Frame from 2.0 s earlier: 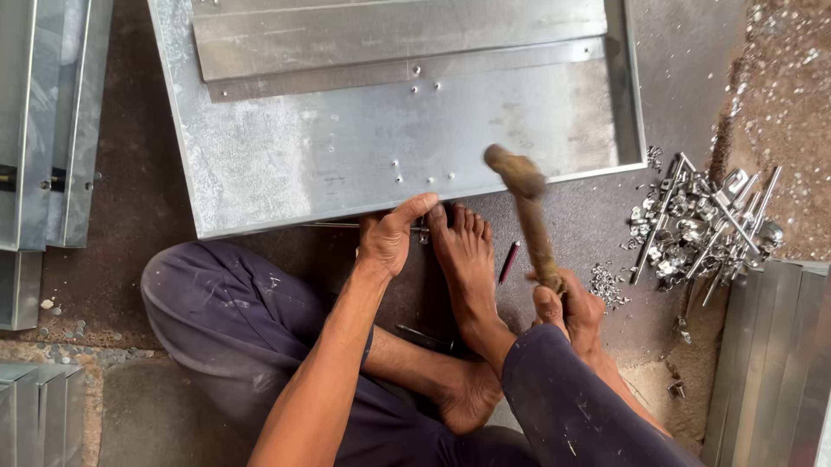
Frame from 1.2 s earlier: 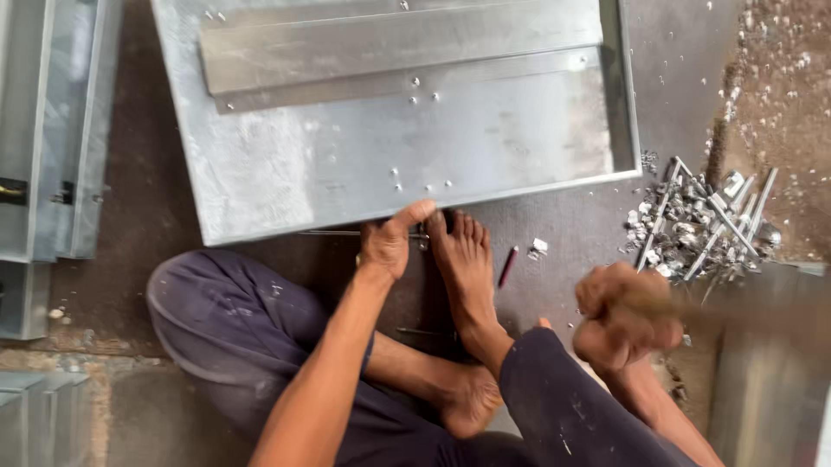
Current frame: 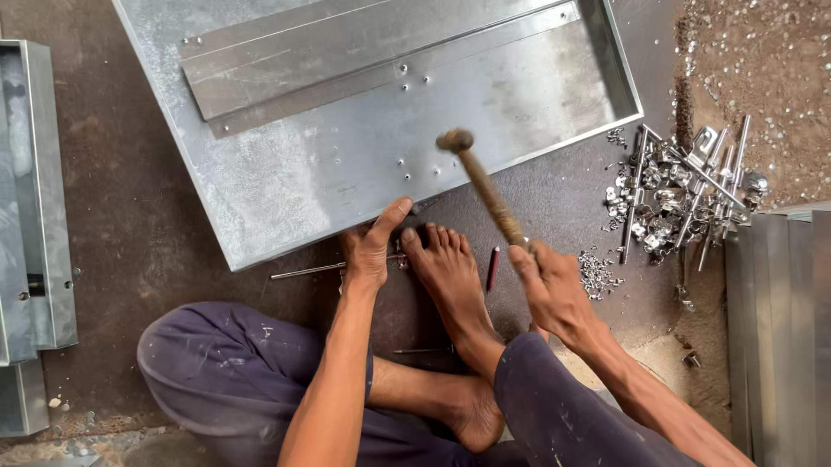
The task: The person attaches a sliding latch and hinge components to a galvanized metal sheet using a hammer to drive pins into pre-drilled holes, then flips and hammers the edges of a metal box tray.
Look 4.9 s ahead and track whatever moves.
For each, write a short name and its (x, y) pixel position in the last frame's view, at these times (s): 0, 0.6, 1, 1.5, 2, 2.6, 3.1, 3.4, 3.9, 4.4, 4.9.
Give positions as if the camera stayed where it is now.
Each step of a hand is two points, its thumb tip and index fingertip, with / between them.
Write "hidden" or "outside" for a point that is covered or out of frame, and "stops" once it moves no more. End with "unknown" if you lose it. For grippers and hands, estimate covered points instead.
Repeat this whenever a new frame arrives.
galvanized metal tray panel: (374, 49) (385, 39) (387, 65) (407, 45) (407, 45) (407, 45) (407, 45) (407, 45) (407, 45) (407, 45) (422, 19)
wooden-handled hammer: (491, 201) (549, 208) (547, 261) (629, 343) (646, 343) (646, 343) (646, 343) (646, 343) (646, 343) hidden hidden
small metal latch staple bracket: (516, 246) (516, 246) (516, 246) (528, 249) (540, 258) (541, 257) (526, 247) (531, 260) (499, 243) (502, 241) (506, 227)
left hand: (406, 205)/(395, 188) (402, 203)/(385, 181) (411, 211)/(376, 196) (539, 248)/(545, 235) (546, 271)/(538, 246) (543, 269)/(541, 258) (526, 265)/(525, 256) (530, 266)/(534, 258) (495, 254)/(495, 246) (495, 251)/(494, 239) (436, 186)/(436, 161)
right hand: (517, 251)/(526, 275) (559, 281)/(549, 267) (551, 299)/(556, 310) (614, 365)/(621, 356) (631, 258)/(630, 253) (611, 260)/(612, 250) (542, 269)/(541, 260) (563, 269)/(559, 258) (544, 217)/(548, 199) (520, 250)/(515, 241) (530, 236)/(517, 215)

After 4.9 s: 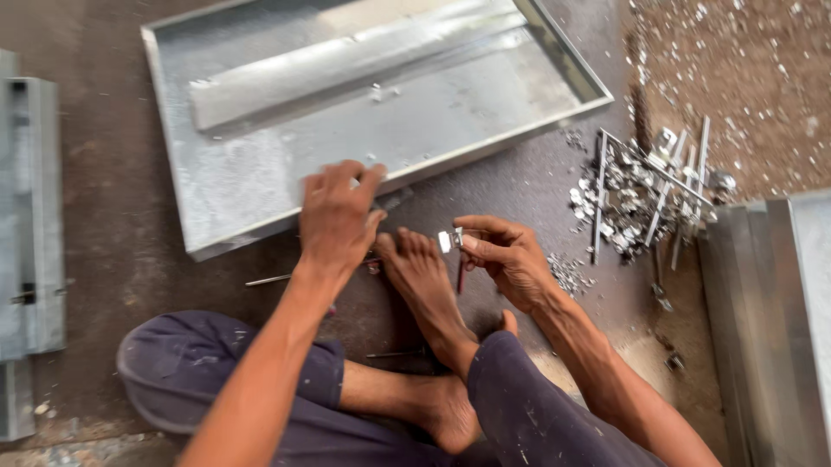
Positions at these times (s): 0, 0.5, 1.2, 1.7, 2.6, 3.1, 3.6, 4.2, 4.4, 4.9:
galvanized metal tray panel: (364, 71) (365, 38) outside (380, 107) (388, 68) (380, 111) (384, 107) (387, 116) (383, 118) (385, 110)
wooden-handled hammer: hidden hidden hidden hidden hidden hidden (555, 315) (455, 250) (432, 243) (431, 220)
small metal latch staple bracket: (454, 239) outside outside hidden hidden hidden hidden hidden hidden hidden
right hand: (469, 242)/(460, 226) (364, 24)/(370, 2) outside (427, 170)/(403, 162) (411, 154)/(411, 162) (480, 221)/(504, 207) (579, 365)/(601, 344) (502, 312)/(496, 311) (476, 298)/(481, 311) (472, 286)/(470, 281)

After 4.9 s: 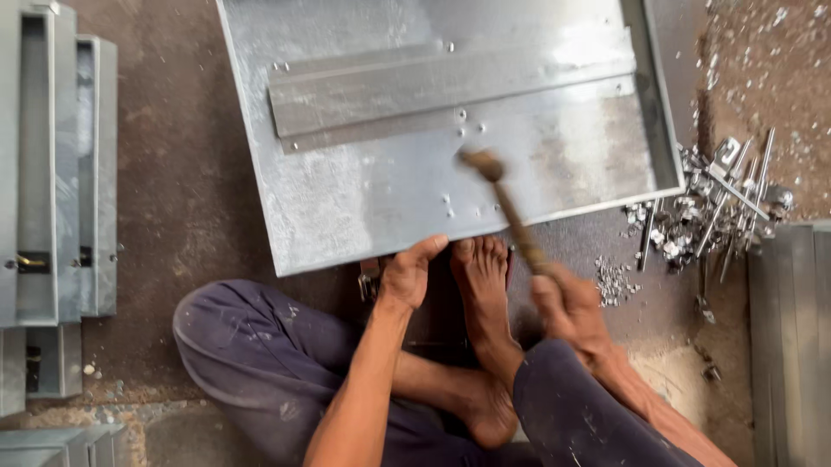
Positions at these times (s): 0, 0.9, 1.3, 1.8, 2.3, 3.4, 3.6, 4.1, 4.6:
galvanized metal tray panel: (452, 88) (457, 91) (485, 28) (470, 62) (455, 58) (459, 51) (462, 59) (484, 51) (487, 9)
wooden-handled hammer: (517, 227) (587, 285) (623, 277) (591, 267) (573, 261) (745, 325) (517, 247) (558, 235) (585, 289)
left hand: (437, 245)/(428, 221) (449, 225)/(451, 220) (431, 105)/(439, 114) (431, 214)/(439, 216) (318, 152)/(274, 175) (333, 180)/(298, 178) (335, 175)/(307, 168) (370, 186)/(406, 115) (343, 143)/(379, 104)
right hand: (532, 289)/(525, 281) (597, 319)/(614, 309) (417, 182)/(428, 143) (492, 213)/(495, 177) (589, 295)/(605, 285) (563, 280)/(557, 293) (548, 285)/(544, 306) (577, 260)/(592, 243) (511, 261)/(511, 247)

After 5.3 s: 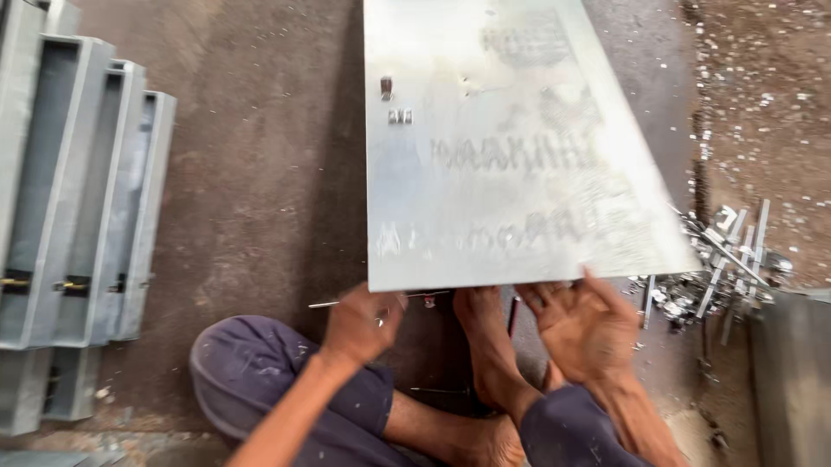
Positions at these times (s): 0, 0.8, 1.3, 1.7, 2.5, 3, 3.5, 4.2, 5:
galvanized metal tray panel: (493, 104) (495, 172) stops
sliding latch bolt with hasp: (379, 304) (358, 307) (354, 317) (362, 351) (449, 239) (465, 194) (449, 186) (443, 185) (441, 189)
left hand: (397, 299)/(398, 291) (388, 299)/(387, 286) (381, 297)/(383, 291) (412, 329)/(413, 332) (509, 249)/(511, 243) (525, 204)/(524, 203) (475, 177)/(477, 178) (461, 183)/(459, 178) (458, 187)/(461, 180)
right hand: (593, 274)/(560, 250) (651, 358)/(669, 341) (649, 354)/(652, 342) (622, 350)/(627, 339) (670, 362)/(657, 333) (656, 362)/(657, 347) (663, 247)/(669, 252) (471, 166)/(468, 167) (471, 189)/(482, 175)

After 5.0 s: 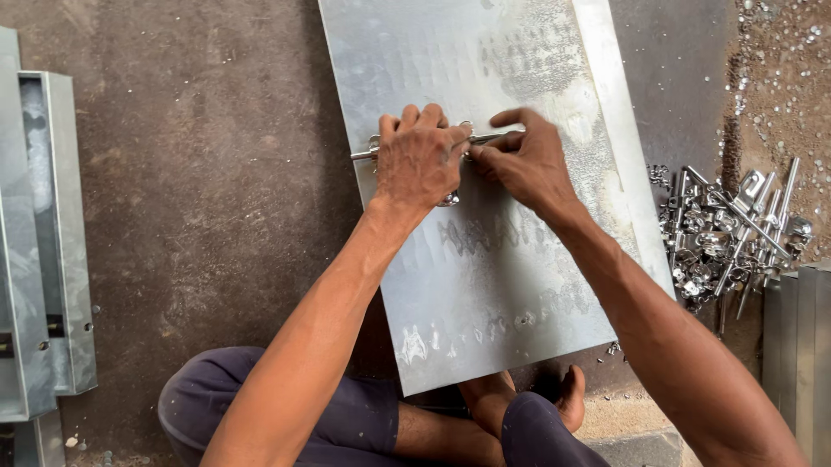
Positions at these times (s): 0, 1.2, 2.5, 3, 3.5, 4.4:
galvanized metal tray panel: (491, 136) (489, 136) (464, 163) (467, 163) (429, 67) (406, 114)
wooden-handled hammer: (611, 332) (611, 332) (611, 332) (611, 332) (611, 332) (591, 268)
sliding latch bolt with hasp: (439, 145) (435, 137) (515, 305) (531, 316) (475, 222) (461, 291)
left hand: (462, 145)/(465, 135) (405, 241)/(383, 170) (460, 395)/(469, 386) (426, 248)/(440, 232) (391, 162)/(420, 141) (379, 206)/(408, 194)
right hand: (480, 150)/(492, 125) (484, 141)/(476, 118) (527, 259)/(495, 244) (558, 263)/(499, 248) (460, 295)/(491, 223) (565, 264)/(590, 244)

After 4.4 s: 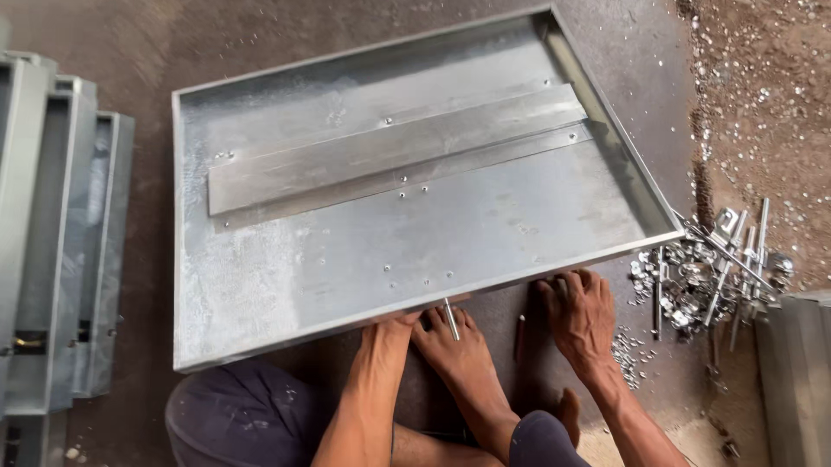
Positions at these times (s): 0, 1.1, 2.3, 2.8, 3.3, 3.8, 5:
galvanized metal tray panel: (400, 162) (401, 157) (396, 161) (404, 168) (405, 166) (426, 157) (442, 145)
wooden-handled hammer: (561, 283) (512, 272) (482, 225) (496, 230) (564, 209) (571, 211) (483, 235)
sliding latch bolt with hasp: (452, 320) (444, 317) (452, 309) (459, 312) (471, 326) (488, 315) (480, 300)
left hand: (378, 241)/(403, 231) (379, 239)/(404, 230) (384, 237)/(410, 227) (384, 233)/(410, 224) (402, 237)/(428, 229) (418, 239)/(444, 231) (428, 282)/(473, 224)
right hand: (544, 289)/(565, 270) (552, 351)/(549, 328) (509, 289)/(518, 320) (533, 302)/(531, 317) (545, 291)/(564, 274) (565, 278)/(587, 274) (540, 286)/(546, 310)

